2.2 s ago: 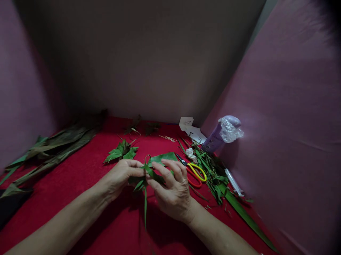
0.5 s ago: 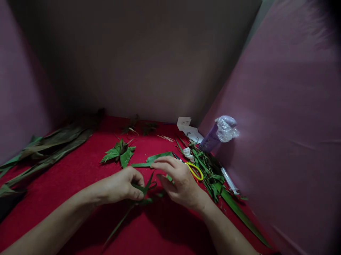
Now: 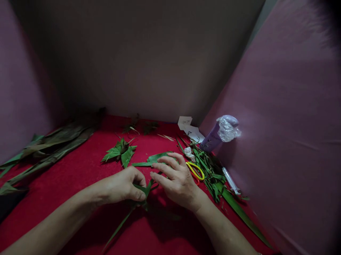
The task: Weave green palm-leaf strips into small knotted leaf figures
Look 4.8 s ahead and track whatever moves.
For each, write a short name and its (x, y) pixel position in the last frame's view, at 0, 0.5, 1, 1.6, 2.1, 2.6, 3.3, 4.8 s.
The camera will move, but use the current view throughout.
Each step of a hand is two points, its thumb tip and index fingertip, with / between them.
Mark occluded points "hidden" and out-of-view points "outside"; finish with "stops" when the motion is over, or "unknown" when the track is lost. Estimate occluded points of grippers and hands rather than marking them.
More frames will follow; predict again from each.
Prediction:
partly woven green palm-leaf figure with long strips: (145, 191) (144, 177) (146, 178) (147, 177) (148, 178) (146, 171) (147, 177) (147, 176)
left hand: (144, 197)/(141, 199) (146, 181)/(142, 181) (149, 182)/(143, 183) (149, 181)/(143, 182) (151, 180)/(145, 181) (148, 171)/(140, 174) (153, 183)/(144, 183) (151, 181)/(142, 181)
right hand: (158, 176)/(151, 177) (160, 173)/(155, 172) (155, 174)/(152, 174) (152, 179)/(147, 176) (155, 176)/(151, 177) (154, 174)/(154, 174) (150, 182)/(150, 179) (151, 180)/(150, 176)

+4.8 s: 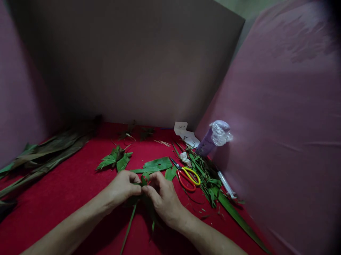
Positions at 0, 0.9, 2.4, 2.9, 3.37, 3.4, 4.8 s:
partly woven green palm-leaf figure with long strips: (143, 183) (146, 187) (143, 194) (144, 187) stops
left hand: (147, 189)/(138, 189) (147, 189)/(142, 188) (141, 203)/(138, 201) (147, 193)/(147, 192) (145, 194)/(141, 195) (145, 193)/(141, 195) (142, 195)/(144, 194)
right hand: (146, 187)/(146, 183) (149, 182)/(151, 176) (152, 181)/(147, 185) (154, 174)/(148, 179) (149, 184)/(150, 174) (149, 185)/(150, 173) (154, 184)/(148, 179)

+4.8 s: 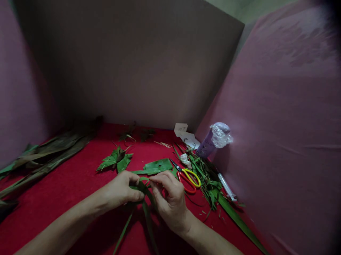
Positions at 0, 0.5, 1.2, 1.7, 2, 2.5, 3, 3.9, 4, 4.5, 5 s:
partly woven green palm-leaf figure with long strips: (143, 188) (142, 190) (141, 186) (142, 187) (142, 191) (140, 191) (144, 181) (139, 171) (139, 171) (145, 181) (146, 183)
left hand: (143, 196)/(144, 195) (142, 197)/(137, 194) (144, 194)/(145, 195) (143, 197)/(142, 196) (140, 199)/(135, 198) (138, 199)/(136, 198) (146, 187)/(146, 176) (142, 175)/(142, 166) (142, 175)/(141, 168) (149, 187)/(148, 180) (149, 191)/(151, 185)
right hand: (154, 185)/(149, 180) (153, 178)/(152, 180) (156, 176)/(154, 174) (155, 183)/(150, 181) (155, 181)/(151, 184) (148, 182)/(148, 186) (153, 176)/(150, 184) (155, 185)/(156, 191) (156, 186)/(157, 191) (156, 180)/(149, 177) (155, 189)/(150, 186)

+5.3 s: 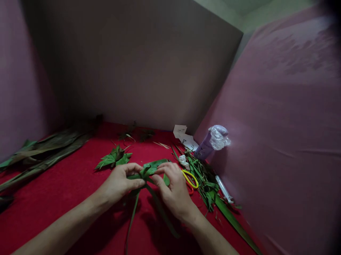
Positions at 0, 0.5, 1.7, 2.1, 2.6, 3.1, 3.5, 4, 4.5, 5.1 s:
left hand: (148, 182)/(146, 177) (144, 177)/(143, 170) (149, 183)/(146, 176) (147, 184)/(147, 173) (148, 184)/(146, 177) (148, 184)/(146, 175) (147, 183)/(146, 175) (148, 185)/(146, 177) stops
right hand: (156, 176)/(156, 177) (152, 185)/(154, 192) (151, 181)/(151, 184) (151, 184)/(154, 190) (149, 182)/(152, 186) (151, 183)/(154, 186) (152, 184)/(156, 188) (150, 182)/(155, 187) (150, 182)/(156, 185) (150, 179)/(156, 184)

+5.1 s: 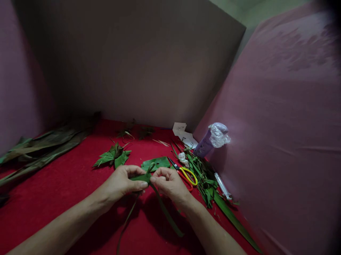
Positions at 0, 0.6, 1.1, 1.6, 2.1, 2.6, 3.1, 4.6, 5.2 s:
partly woven green palm-leaf figure with long strips: (147, 178) (146, 178) (145, 177) (147, 176) (139, 171) (140, 171) (142, 177) (156, 185) (156, 193)
left hand: (150, 183)/(146, 177) (150, 181)/(145, 179) (149, 181)/(143, 178) (150, 177)/(145, 177) (141, 168)/(138, 169) (140, 168)/(139, 169) (142, 178)/(144, 178) (139, 204)/(158, 200) (134, 218)/(153, 207)
right hand: (150, 177)/(155, 182) (149, 178)/(155, 184) (149, 176)/(152, 184) (149, 177)/(154, 183) (172, 178)/(175, 181) (173, 199)/(168, 201) (147, 191)/(146, 195) (163, 201)/(151, 199) (154, 216)/(143, 216)

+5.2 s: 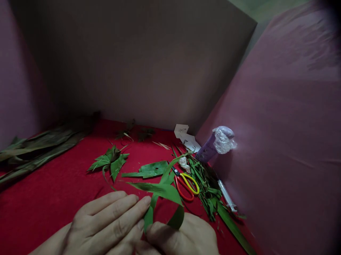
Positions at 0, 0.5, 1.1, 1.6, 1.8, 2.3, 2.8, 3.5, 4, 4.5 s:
partly woven green palm-leaf figure with long strips: (151, 209) (149, 195) (151, 208) (147, 197) (140, 181) (141, 182) (141, 182) (148, 201) stops
left hand: (124, 241)/(146, 228) (142, 209)/(153, 206) (130, 222)/(149, 211) (128, 211)/(148, 200) (126, 197)/(141, 184) (126, 205)/(141, 189) (126, 202)/(141, 187) (126, 220)/(149, 207) (130, 215)/(148, 206) (132, 206)/(148, 200)
right hand: (147, 240)/(134, 240) (162, 211)/(146, 206) (180, 209)/(162, 197) (181, 219)/(170, 215) (166, 237)/(163, 236) (152, 208)/(149, 222) (140, 222)/(151, 221) (161, 205)/(151, 213) (165, 209)/(156, 215) (169, 202)/(158, 212)

